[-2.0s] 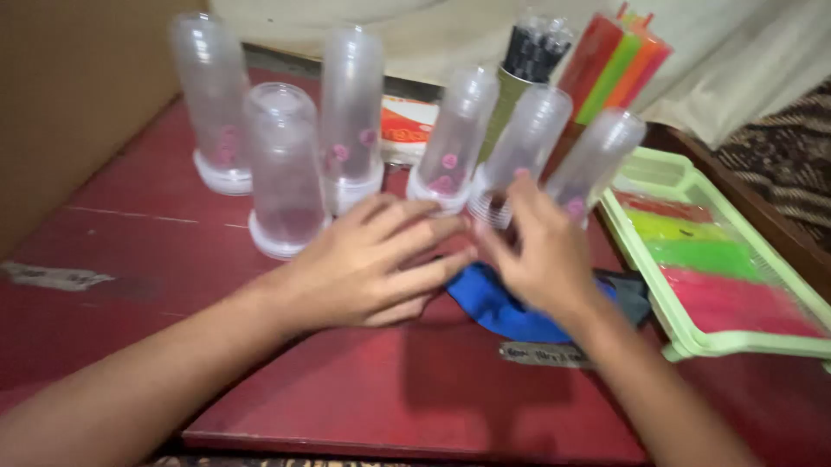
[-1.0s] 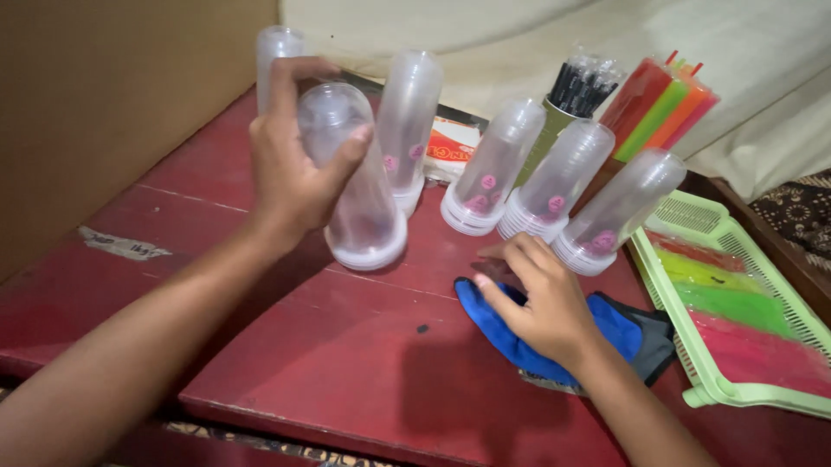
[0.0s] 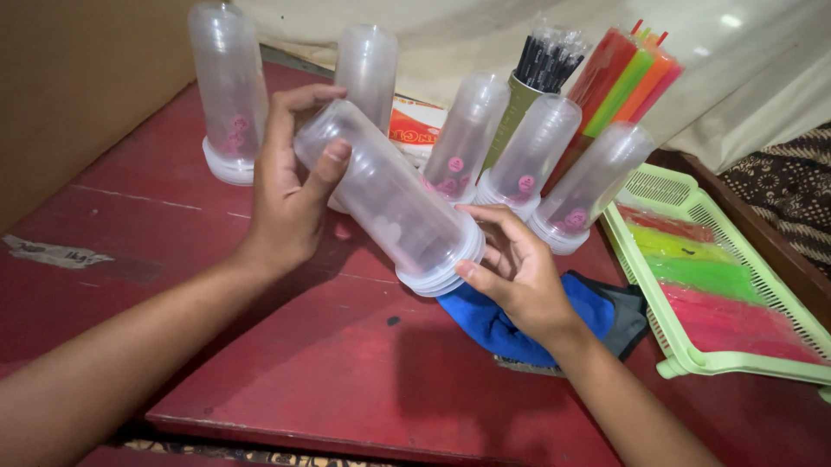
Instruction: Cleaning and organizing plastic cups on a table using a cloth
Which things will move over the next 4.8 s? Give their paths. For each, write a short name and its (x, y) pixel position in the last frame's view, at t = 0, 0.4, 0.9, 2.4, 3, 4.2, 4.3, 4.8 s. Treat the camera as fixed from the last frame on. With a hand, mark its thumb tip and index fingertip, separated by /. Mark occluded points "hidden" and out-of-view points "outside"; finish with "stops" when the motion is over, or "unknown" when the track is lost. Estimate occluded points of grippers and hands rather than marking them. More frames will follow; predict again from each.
short stack of clear plastic cups: (396, 205) (391, 211) (407, 210) (420, 233) (514, 158) (350, 219) (334, 210) (307, 188)
single clear plastic cup with pink sticker: (383, 192) (376, 198) (386, 195) (377, 210) (252, 81) (185, 56) (190, 58) (175, 67)
blue and gray cloth: (545, 319) (545, 319) (545, 319) (545, 319) (545, 319) (521, 308) (508, 303) (492, 296)
left hand: (338, 140)/(333, 94) (331, 148)/(326, 101) (326, 149)/(326, 107) (312, 134)/(312, 131) (93, 46)/(170, 43) (72, 46)/(151, 47) (63, 57)/(119, 46) (63, 66)/(147, 53)
right hand: (459, 265)/(460, 211) (452, 273)/(453, 219) (462, 270)/(467, 212) (434, 299)/(460, 227) (509, 249)/(573, 182) (343, 303)/(363, 206) (332, 295)/(351, 217) (300, 282)/(338, 187)

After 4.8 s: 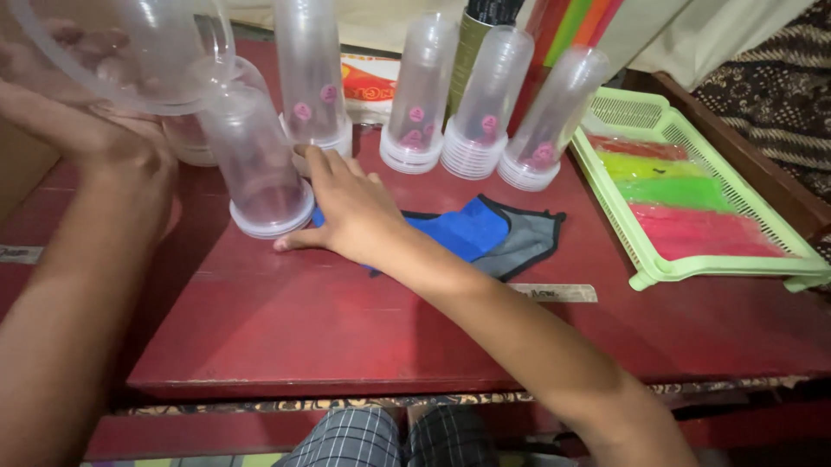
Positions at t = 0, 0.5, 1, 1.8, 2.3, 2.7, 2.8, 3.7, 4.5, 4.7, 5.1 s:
single clear plastic cup with pink sticker: (104, 52) (200, 104) (408, 222) (414, 202) (407, 209) (413, 224) (415, 222) (428, 238) (405, 222) (396, 218) (392, 218)
blue and gray cloth: (461, 240) (501, 244) (542, 236) (538, 227) (535, 230) (523, 236) (514, 236) (512, 221) (510, 212) (504, 217) (495, 225)
left hand: outside/(72, 40) outside/(58, 12) (397, 275)/(400, 229) (394, 245)/(395, 188) (406, 261)/(373, 211) (402, 286)/(387, 231) (398, 283)/(386, 229) (401, 307)/(430, 203) (404, 292)/(422, 180) (401, 297)/(418, 184) (388, 297)/(422, 172)
right hand: (276, 253)/(298, 156) (394, 227)/(370, 204) (477, 198)/(493, 196) (487, 189)/(507, 140) (471, 197)/(481, 178) (446, 225)/(439, 207) (439, 241)/(431, 224) (476, 186)/(471, 171) (436, 207)/(433, 193) (421, 236)/(417, 229) (408, 268)/(399, 259)

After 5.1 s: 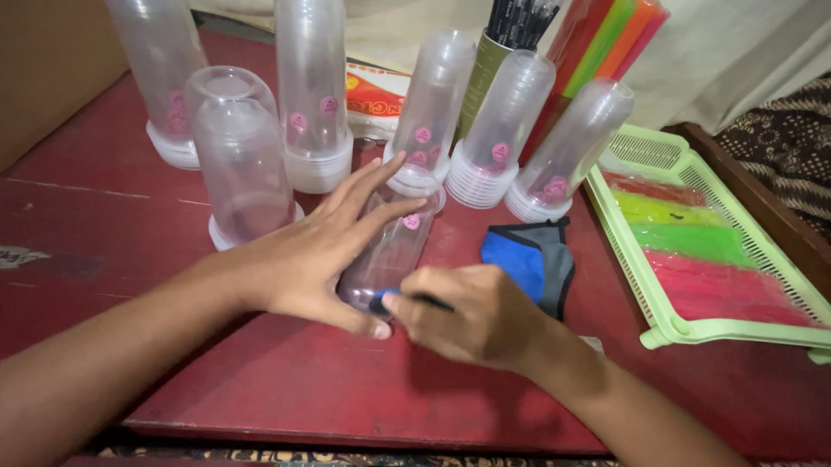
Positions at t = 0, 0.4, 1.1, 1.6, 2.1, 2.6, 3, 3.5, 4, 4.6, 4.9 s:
single clear plastic cup with pink sticker: (388, 249) (390, 257) (399, 281) (391, 258) (388, 243) (417, 278) (403, 273) (429, 222) (409, 268) (433, 249) (429, 265)
blue and gray cloth: (506, 279) (520, 269) (525, 266) (524, 266) (527, 268) (524, 273) (519, 274) (522, 271) (518, 272) (522, 272) (525, 273)
left hand: (376, 338)/(427, 202) (363, 344)/(421, 203) (373, 385)/(429, 200) (379, 316)/(414, 183) (308, 225)/(406, 184) (380, 234)/(410, 223) (382, 233)/(397, 235) (368, 220)/(385, 216) (376, 239)/(402, 224) (369, 223)/(397, 191) (376, 226)/(408, 227)
right hand: (401, 310)/(392, 300) (427, 247)/(432, 236) (456, 218)/(453, 209) (451, 227)/(459, 222) (460, 219)/(469, 214) (451, 236)/(451, 222) (453, 233)/(454, 221) (464, 222)/(478, 213) (452, 229)/(454, 216) (442, 237)/(448, 211) (447, 240)/(451, 220)

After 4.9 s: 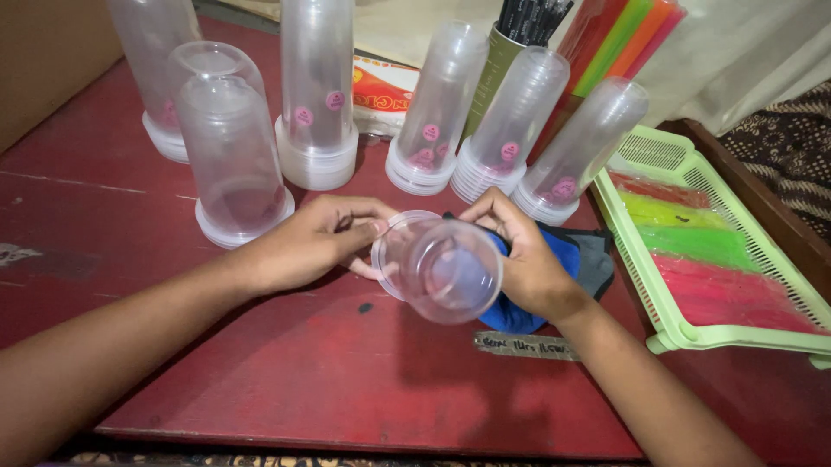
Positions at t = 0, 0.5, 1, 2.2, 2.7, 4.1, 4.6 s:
single clear plastic cup with pink sticker: (439, 266) (452, 228) (452, 212) (460, 194) (466, 169) (444, 159) (449, 179)
blue and gray cloth: (538, 275) (533, 275) (529, 275) (534, 272) (522, 276) (521, 283) (522, 285)
left hand: (385, 226)/(418, 226) (382, 221)/(405, 213) (377, 221)/(409, 216) (401, 267)/(423, 194) (391, 241)/(383, 153) (391, 223)/(405, 177) (401, 259)/(407, 188)
right hand: (458, 241)/(461, 220) (444, 221)/(453, 198) (448, 243)/(451, 224) (458, 227)/(462, 218) (434, 261)/(433, 243) (440, 259)/(432, 261) (441, 271)/(437, 277)

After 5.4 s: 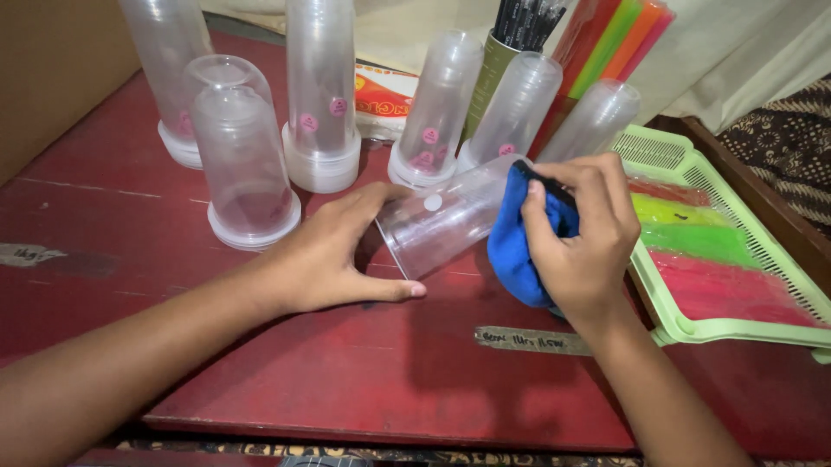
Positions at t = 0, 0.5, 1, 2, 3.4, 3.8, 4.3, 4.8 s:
single clear plastic cup with pink sticker: (454, 214) (446, 200) (454, 208) (433, 242) (431, 221) (432, 222) (448, 207) (441, 222)
blue and gray cloth: (530, 240) (510, 273) (534, 247) (522, 273) (507, 264) (529, 261) (506, 267) (522, 257)
left hand: (417, 292)/(413, 194) (418, 283)/(401, 185) (412, 288)/(411, 186) (395, 307)/(409, 209) (409, 293)/(410, 187) (404, 293)/(415, 189) (405, 286)/(425, 181) (395, 290)/(428, 201)
right hand: (538, 175)/(538, 169) (466, 236)/(467, 232) (539, 193)/(556, 193) (440, 254)/(436, 246) (452, 242)/(436, 225) (467, 226)/(456, 204) (446, 250)/(430, 236) (490, 207)/(482, 193)

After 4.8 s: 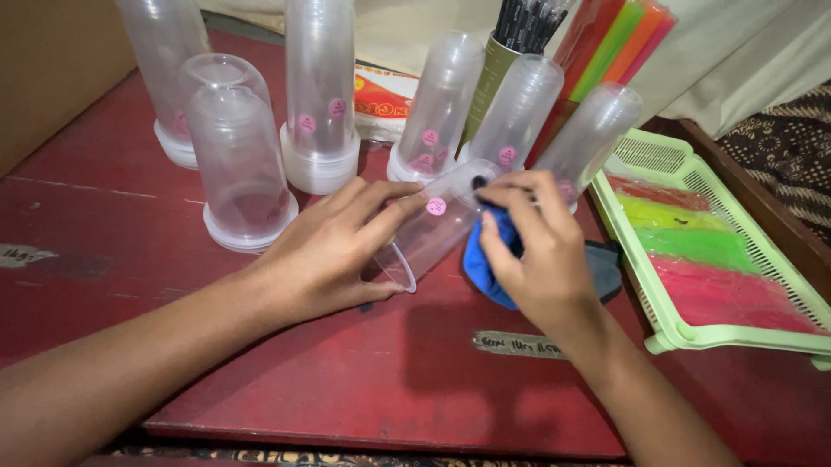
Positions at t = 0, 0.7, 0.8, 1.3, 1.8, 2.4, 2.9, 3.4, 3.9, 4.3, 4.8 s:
single clear plastic cup with pink sticker: (438, 223) (442, 223) (442, 223) (445, 220) (441, 216) (438, 219) (426, 228) (433, 212) (429, 207) (433, 213) (427, 190)
blue and gray cloth: (519, 259) (507, 261) (513, 255) (516, 256) (510, 277) (510, 265) (522, 257) (518, 275) (512, 252) (500, 272) (509, 251)
left hand: (391, 292)/(424, 202) (400, 280)/(433, 199) (396, 286)/(431, 204) (398, 277)/(434, 208) (395, 284)/(429, 188) (418, 298)/(414, 182) (407, 307)/(413, 200) (423, 299)/(405, 185) (417, 300)/(406, 175) (419, 307)/(410, 183) (413, 277)/(392, 166)
right hand: (488, 209)/(479, 194) (476, 214)/(466, 190) (495, 202)/(486, 177) (492, 204)/(486, 180) (439, 274)/(424, 253) (476, 219)/(467, 198) (488, 210)/(484, 185) (431, 272)/(412, 255) (498, 206)/(489, 180) (413, 292)/(401, 267) (505, 200)/(495, 183)

